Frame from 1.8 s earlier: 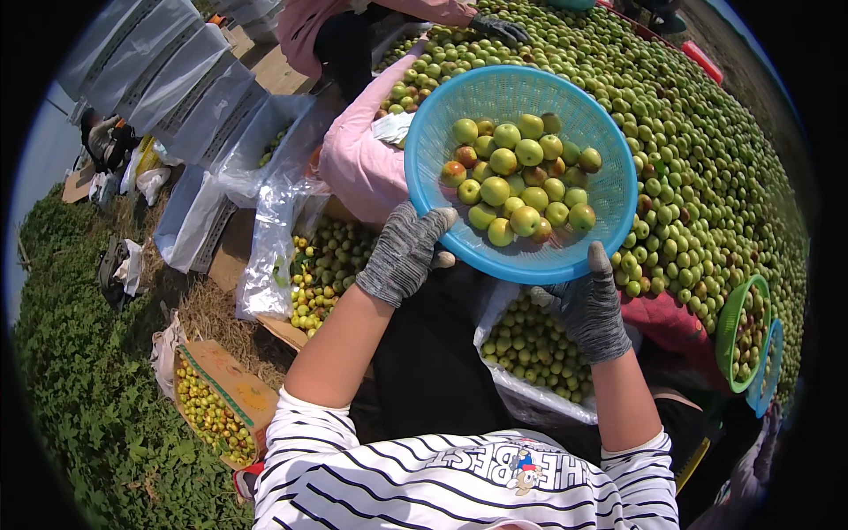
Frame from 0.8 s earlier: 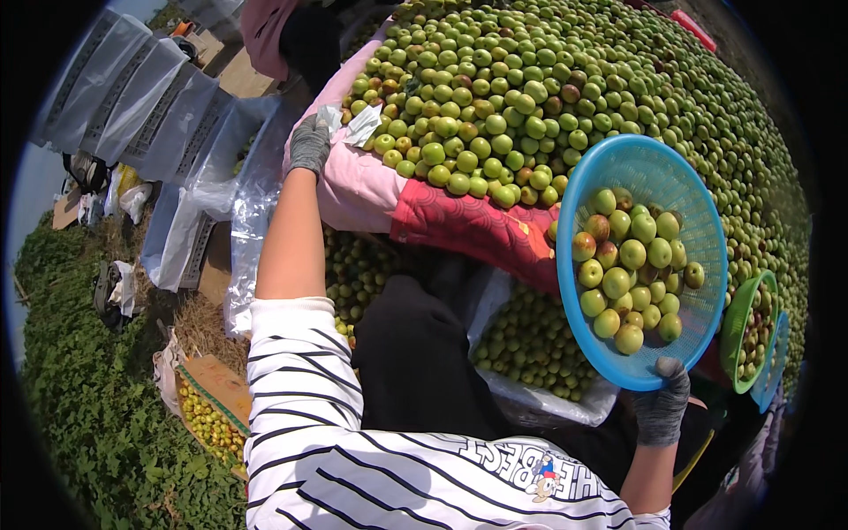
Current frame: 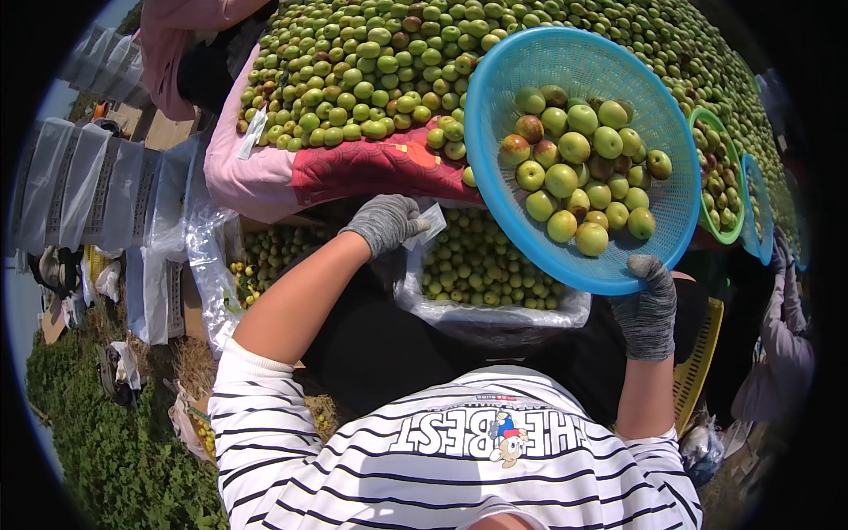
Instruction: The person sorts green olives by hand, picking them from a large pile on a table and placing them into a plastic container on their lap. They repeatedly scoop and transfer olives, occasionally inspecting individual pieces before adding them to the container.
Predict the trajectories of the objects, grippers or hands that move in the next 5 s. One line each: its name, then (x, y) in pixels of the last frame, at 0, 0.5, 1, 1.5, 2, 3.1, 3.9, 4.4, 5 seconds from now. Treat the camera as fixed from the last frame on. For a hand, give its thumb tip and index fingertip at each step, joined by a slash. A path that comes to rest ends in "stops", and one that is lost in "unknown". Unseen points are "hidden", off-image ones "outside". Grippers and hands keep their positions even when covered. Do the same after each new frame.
blue plastic basket of olives: (582, 160) (592, 178) (406, 141) (218, 131) (234, 123) stops
small white paper slip: (425, 225) (439, 273) stops
yellowish olive: hidden hidden hidden hidden hidden hidden (501, 214) (399, 216) hidden
left hand: (427, 227)/(410, 221) (516, 244)/(512, 232) (316, 194)/(320, 178) (202, 176)/(203, 177) (209, 167)/(229, 177) (292, 88)/(290, 92) (520, 248)/(515, 201) (405, 230)/(407, 205) (481, 218)/(463, 148)
right hand: (637, 262)/(625, 237) (642, 281)/(627, 248) (515, 216)/(497, 173) (548, 260)/(537, 232) (541, 251)/(532, 227) (537, 216)/(532, 195) (530, 221)/(526, 206) (536, 219)/(532, 202) (539, 194)/(561, 145)

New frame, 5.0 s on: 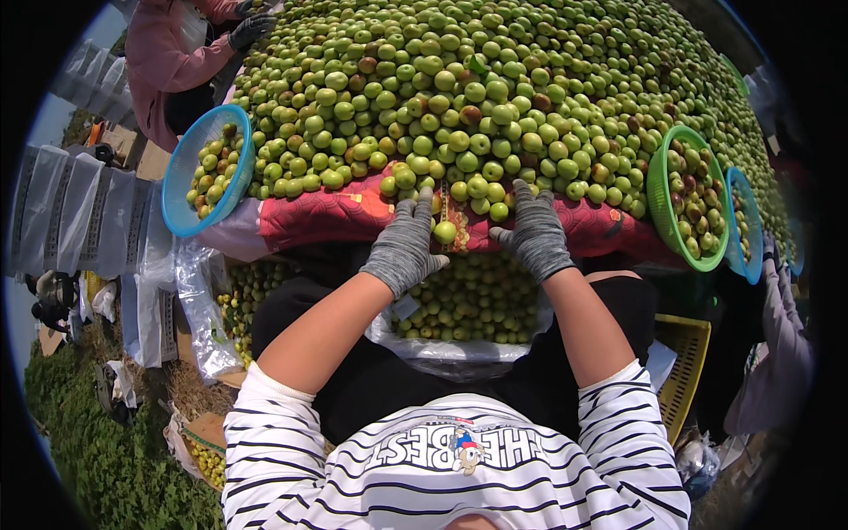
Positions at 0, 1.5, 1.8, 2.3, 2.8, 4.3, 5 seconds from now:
handful of green olives: hidden (451, 190) (460, 201) (461, 258) hidden hidden hidden
left hand: (439, 261)/(420, 192) (444, 223)/(424, 151) (456, 243)/(449, 165) (441, 282)/(455, 222) (433, 134)/(413, 108) (473, 250)/(478, 173) (403, 151)/(393, 136)
right hand: (501, 233)/(523, 180) (466, 228)/(473, 169) (476, 223)/(472, 176) (472, 273)/(462, 231) (460, 116)/(469, 93) (505, 188)/(489, 176) (544, 146)/(557, 126)

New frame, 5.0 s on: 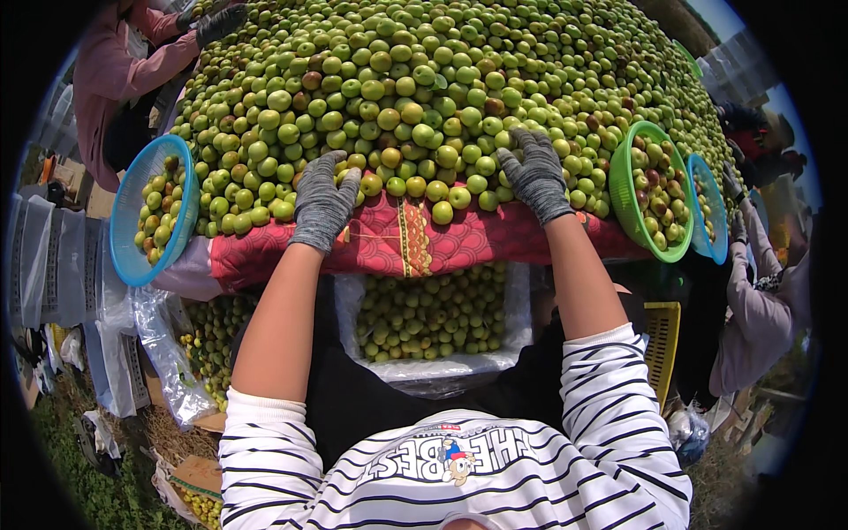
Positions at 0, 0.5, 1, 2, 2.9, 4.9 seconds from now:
handful of green olives: hidden (392, 200) (417, 223) (407, 234) (409, 208) hidden
left hand: (354, 171)/(342, 156) (382, 178)/(385, 157) (379, 262)/(355, 177) (386, 191)/(379, 172) (413, 227)/(393, 151) (403, 156)/(407, 149)
right hand: (501, 153)/(513, 131) (399, 218)/(394, 179) (513, 193)/(494, 187) (439, 200)/(434, 186) (441, 161)/(421, 152) (443, 152)/(424, 148)

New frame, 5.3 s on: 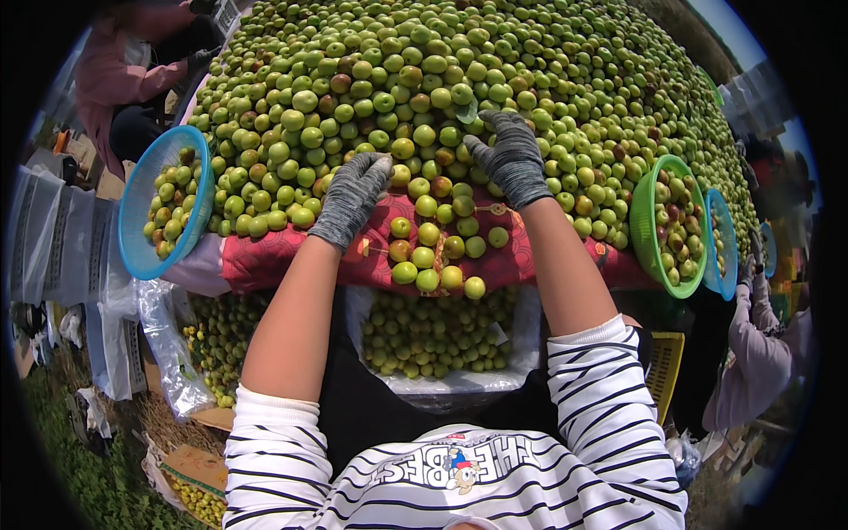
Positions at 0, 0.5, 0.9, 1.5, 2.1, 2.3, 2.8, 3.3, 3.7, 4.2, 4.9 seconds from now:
handful of green olives: (443, 241) (443, 241) (443, 241) (442, 241) (435, 254) (435, 254) (435, 254) (435, 254) (435, 254) (435, 254) (468, 253)
left hand: (386, 159)/(391, 163) (392, 193)/(392, 168) (173, 325)/(149, 302) (433, 254)/(412, 185) (416, 157)/(405, 145) (415, 136)/(409, 129) (370, 142)/(367, 101) (408, 168)/(414, 114) (387, 153)/(390, 109) (163, 339)/(146, 332) (463, 247)/(468, 221)
right hand: (472, 135)/(484, 119) (430, 175)/(430, 167) (490, 162)/(493, 147) (453, 198)/(459, 165) (438, 95)/(447, 81) (435, 117)/(442, 96) (437, 58)/(449, 41) (449, 111)/(451, 93) (500, 144)/(498, 114) (502, 234)/(508, 211) (498, 254)/(508, 223)

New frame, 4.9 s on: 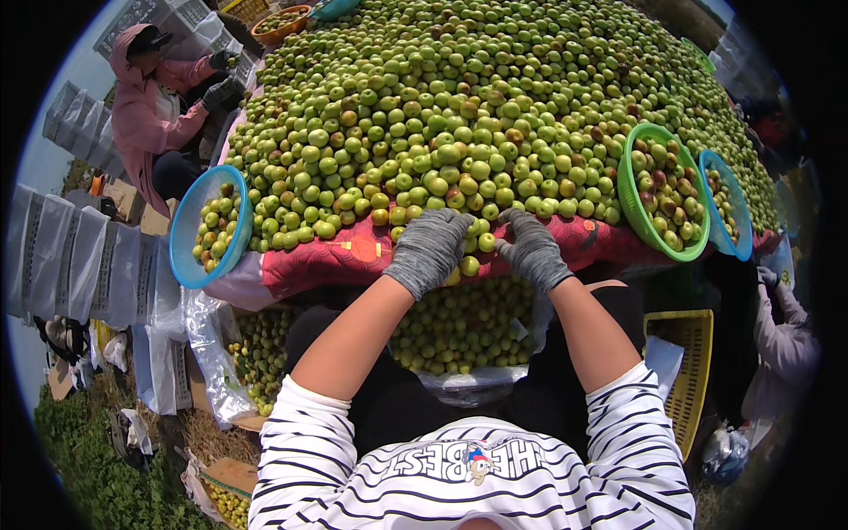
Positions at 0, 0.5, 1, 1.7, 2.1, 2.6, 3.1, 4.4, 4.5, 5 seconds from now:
handful of green olives: (470, 248) (440, 253) (440, 253) (447, 261) (450, 257) (454, 282) hidden hidden hidden hidden
yellow-green olive: hidden (451, 156) (317, 190) hidden hidden hidden hidden hidden hidden hidden
handful of green olives: hidden hidden hidden hidden hidden hidden hidden (458, 278) (456, 296) hidden
left hand: (459, 240)/(460, 217) (458, 167)/(452, 144) (297, 186)/(315, 178) (444, 306)/(407, 244) (449, 296)/(419, 243) (463, 312)/(447, 254) (460, 330)/(457, 287) (462, 302)/(450, 246) (458, 315)/(450, 261) (449, 242)/(441, 221)
right hand: (496, 245)/(503, 217) (484, 240)/(489, 219) (492, 243)/(493, 219) (468, 295)/(486, 229) (460, 281)/(478, 225) (453, 292)/(453, 256) (476, 285)/(463, 281) (469, 257)/(453, 254) (464, 277)/(453, 269) (479, 222)/(482, 200)

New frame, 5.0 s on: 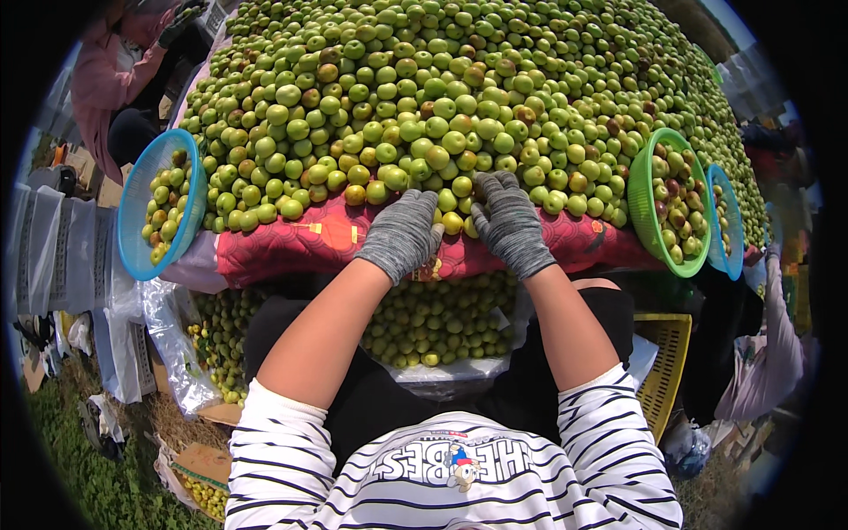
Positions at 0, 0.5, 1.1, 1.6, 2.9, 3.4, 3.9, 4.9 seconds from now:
left hand: (438, 229)/(429, 202) (433, 219)/(436, 169) (430, 253)/(411, 165) (446, 256)/(431, 166) (342, 185)/(338, 156) (349, 194)/(345, 164) (353, 202)/(349, 175) (420, 199)/(400, 145)
right hand: (474, 207)/(479, 183) (482, 222)/(495, 209) (457, 238)/(462, 181) (467, 232)/(449, 177) (409, 339)/(399, 306) (488, 346)/(483, 297) (399, 342)/(409, 302) (532, 108)/(537, 100)

